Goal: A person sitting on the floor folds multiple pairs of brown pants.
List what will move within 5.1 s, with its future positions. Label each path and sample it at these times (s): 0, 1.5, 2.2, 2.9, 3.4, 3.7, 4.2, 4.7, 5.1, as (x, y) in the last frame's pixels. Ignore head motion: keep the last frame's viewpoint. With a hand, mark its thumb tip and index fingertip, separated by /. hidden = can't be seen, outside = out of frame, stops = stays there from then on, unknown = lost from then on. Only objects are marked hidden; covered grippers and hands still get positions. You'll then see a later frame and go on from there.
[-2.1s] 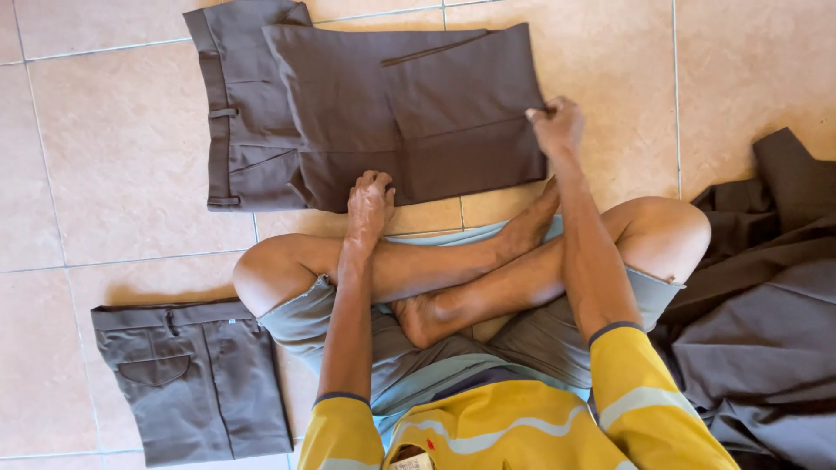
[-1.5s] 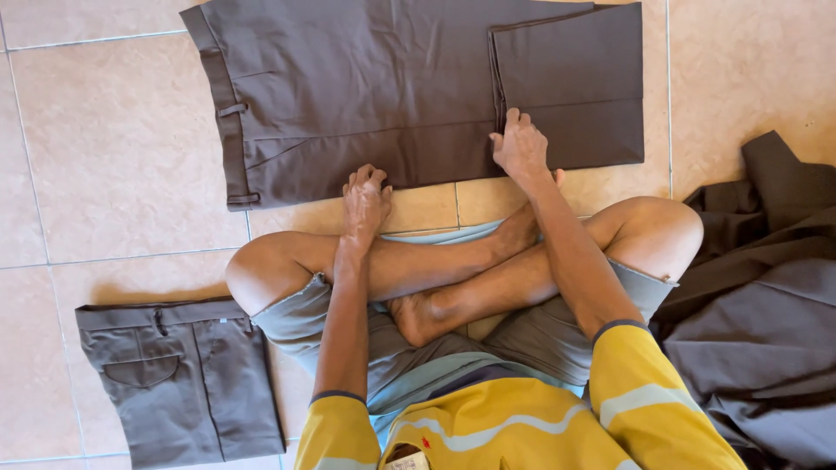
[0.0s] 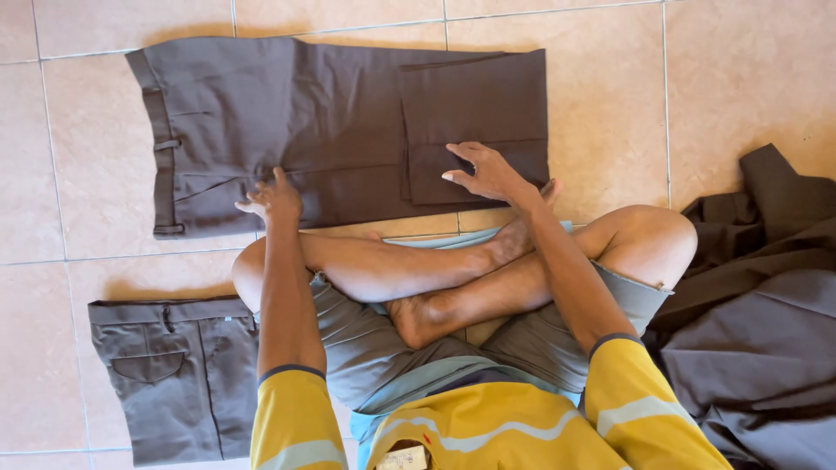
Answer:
brown pants: (342, 134) (348, 139) (367, 135) (411, 126) (380, 119) (372, 125) (396, 126) stops
left hand: (288, 188)/(277, 170) (368, 170)/(360, 168) (375, 166)/(365, 164) (420, 174)/(446, 177) (438, 183)/(448, 179) (408, 199)/(410, 199) (335, 167)/(318, 175) (327, 186)/(321, 185) (339, 169)/(314, 177)
right hand: (452, 172)/(454, 144) (521, 144)/(532, 142) (538, 136)/(548, 136) (473, 42)/(487, 35) (458, 147)/(476, 152) (495, 142)/(505, 150) (485, 142)/(495, 154) (484, 139)/(501, 151) (478, 146)/(501, 154)

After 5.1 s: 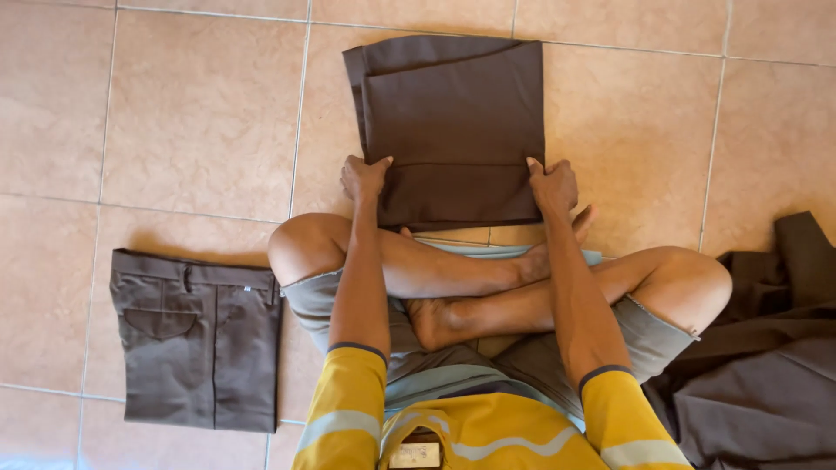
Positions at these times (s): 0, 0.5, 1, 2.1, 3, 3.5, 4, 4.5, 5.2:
brown pants: (453, 131) (420, 93) (471, 122) (502, 110) (497, 116) (496, 115) (494, 110) (463, 123) (466, 127)
left hand: (391, 160)/(363, 164) (387, 62)/(387, 55) (499, 196)/(504, 180) (410, 173)/(390, 165) (428, 153)/(412, 132) (420, 106)/(387, 85) (424, 153)/(387, 134) (416, 165)/(389, 145) (434, 170)/(403, 145)
right hand: (529, 161)/(550, 173) (535, 157)/(551, 179) (549, 173)/(553, 179) (564, 180)/(581, 162) (447, 232)/(439, 203) (445, 231)/(436, 203) (443, 228)/(436, 200) (514, 177)/(521, 170) (496, 161)/(526, 135)

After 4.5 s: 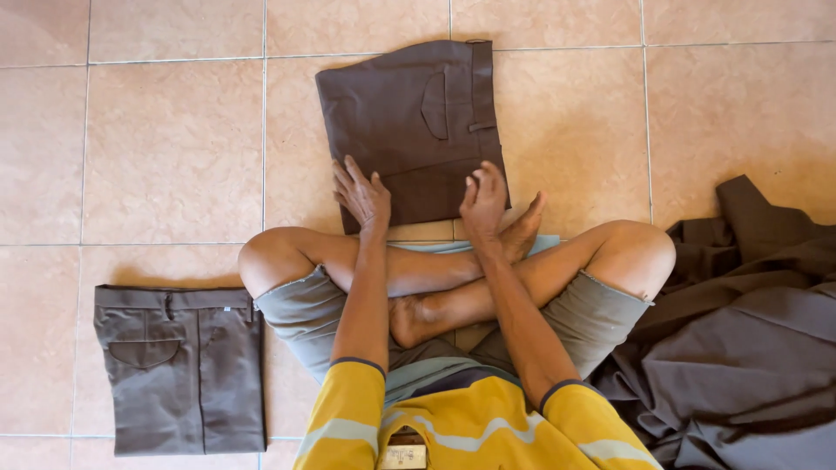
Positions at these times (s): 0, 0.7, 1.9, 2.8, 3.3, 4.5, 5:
brown pants: (414, 133) (417, 137) (422, 142) (421, 144) (422, 146) (424, 145) (337, 206)
left hand: (376, 177)/(347, 161) (394, 180)/(361, 159) (361, 172)/(338, 169) (364, 168)/(334, 162) (357, 167)/(335, 163) (363, 171)/(351, 169) (242, 239)/(252, 227)
right hand: (467, 179)/(473, 172) (450, 166)/(474, 140) (485, 164)/(501, 167) (481, 160)/(507, 165) (487, 154)/(508, 162) (486, 154)/(498, 153) (422, 151)/(416, 140)

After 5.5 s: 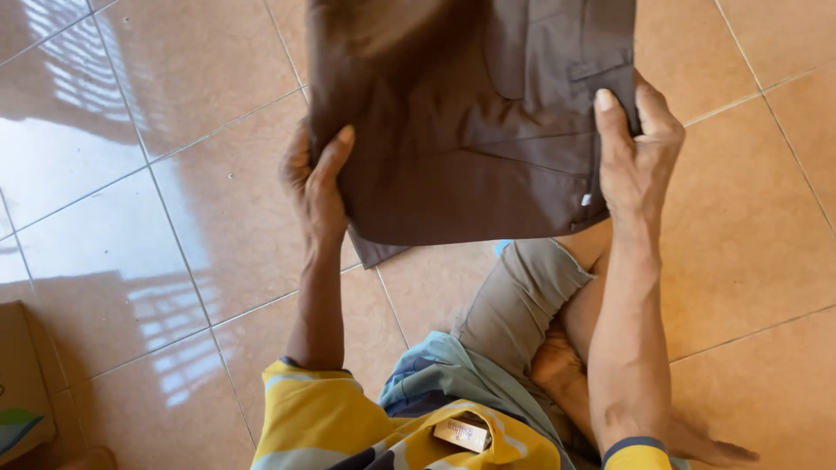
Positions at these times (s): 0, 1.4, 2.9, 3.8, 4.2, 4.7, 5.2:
brown pants: (470, 111) (369, 154) stops
left hand: (351, 138)/(346, 114) (370, 147)/(326, 136) outside outside outside outside outside
right hand: (604, 104)/(613, 71) (485, 108)/(517, 71) outside outside outside outside (783, 447)/outside

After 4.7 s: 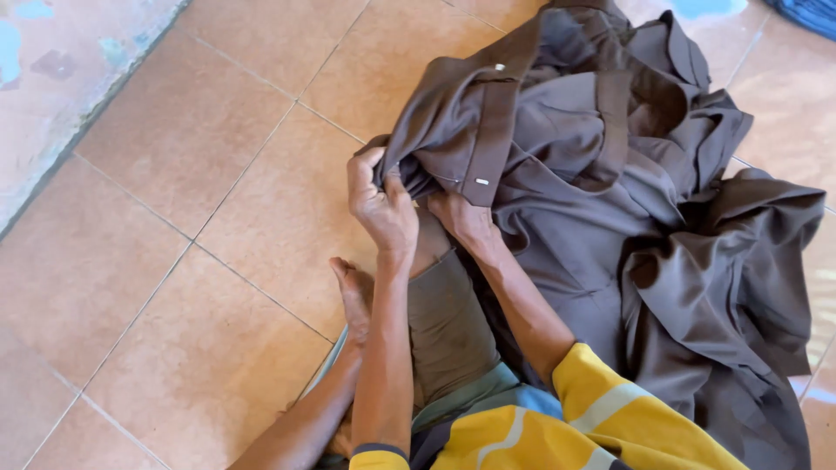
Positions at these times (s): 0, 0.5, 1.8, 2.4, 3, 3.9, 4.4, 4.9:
brown pants: (536, 163) (419, 242) (140, 376) (245, 310) (222, 331) (242, 369) (255, 372) (233, 379)
left hand: (394, 152)/(392, 144) (221, 290)/(208, 281) (79, 407)/(4, 425) (306, 349)/(247, 357) (226, 425)/(221, 418) (297, 376)/(281, 395) (330, 366)/(318, 380) (250, 384)/(219, 380)
right hand: (427, 187)/(433, 161) (292, 298)/(266, 261) (137, 387)/(132, 356) (295, 303)/(293, 269) (305, 309)/(285, 286) (276, 332)/(274, 297) (258, 298)/(263, 288) (261, 332)/(250, 322)

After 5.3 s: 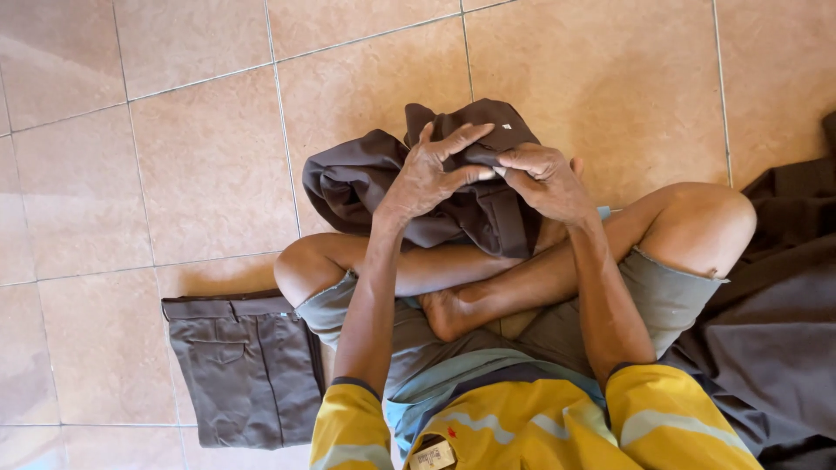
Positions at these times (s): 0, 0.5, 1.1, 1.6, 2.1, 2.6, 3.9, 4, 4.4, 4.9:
brown pants: (425, 176) (411, 156) (421, 149) (432, 154) (376, 131) (433, 110) (474, 101) (471, 100) (463, 102) (473, 110)
left hand: (489, 175)/(488, 129) (331, 138)/(338, 157) (417, 100)/(413, 82) (475, 156)/(477, 137) (301, 130)/(303, 142) (289, 157)/(298, 169) (285, 168)/(293, 159) (282, 171)/(290, 162) (281, 172)/(287, 168) (274, 174)/(282, 175)
right hand: (506, 171)/(491, 156) (508, 209)/(518, 176) (492, 175)/(489, 172) (495, 155)/(486, 135) (415, 215)/(411, 173) (527, 135)/(516, 99) (502, 167)/(501, 125) (521, 146)/(515, 117) (594, 110)/(589, 86) (555, 139)/(552, 108)

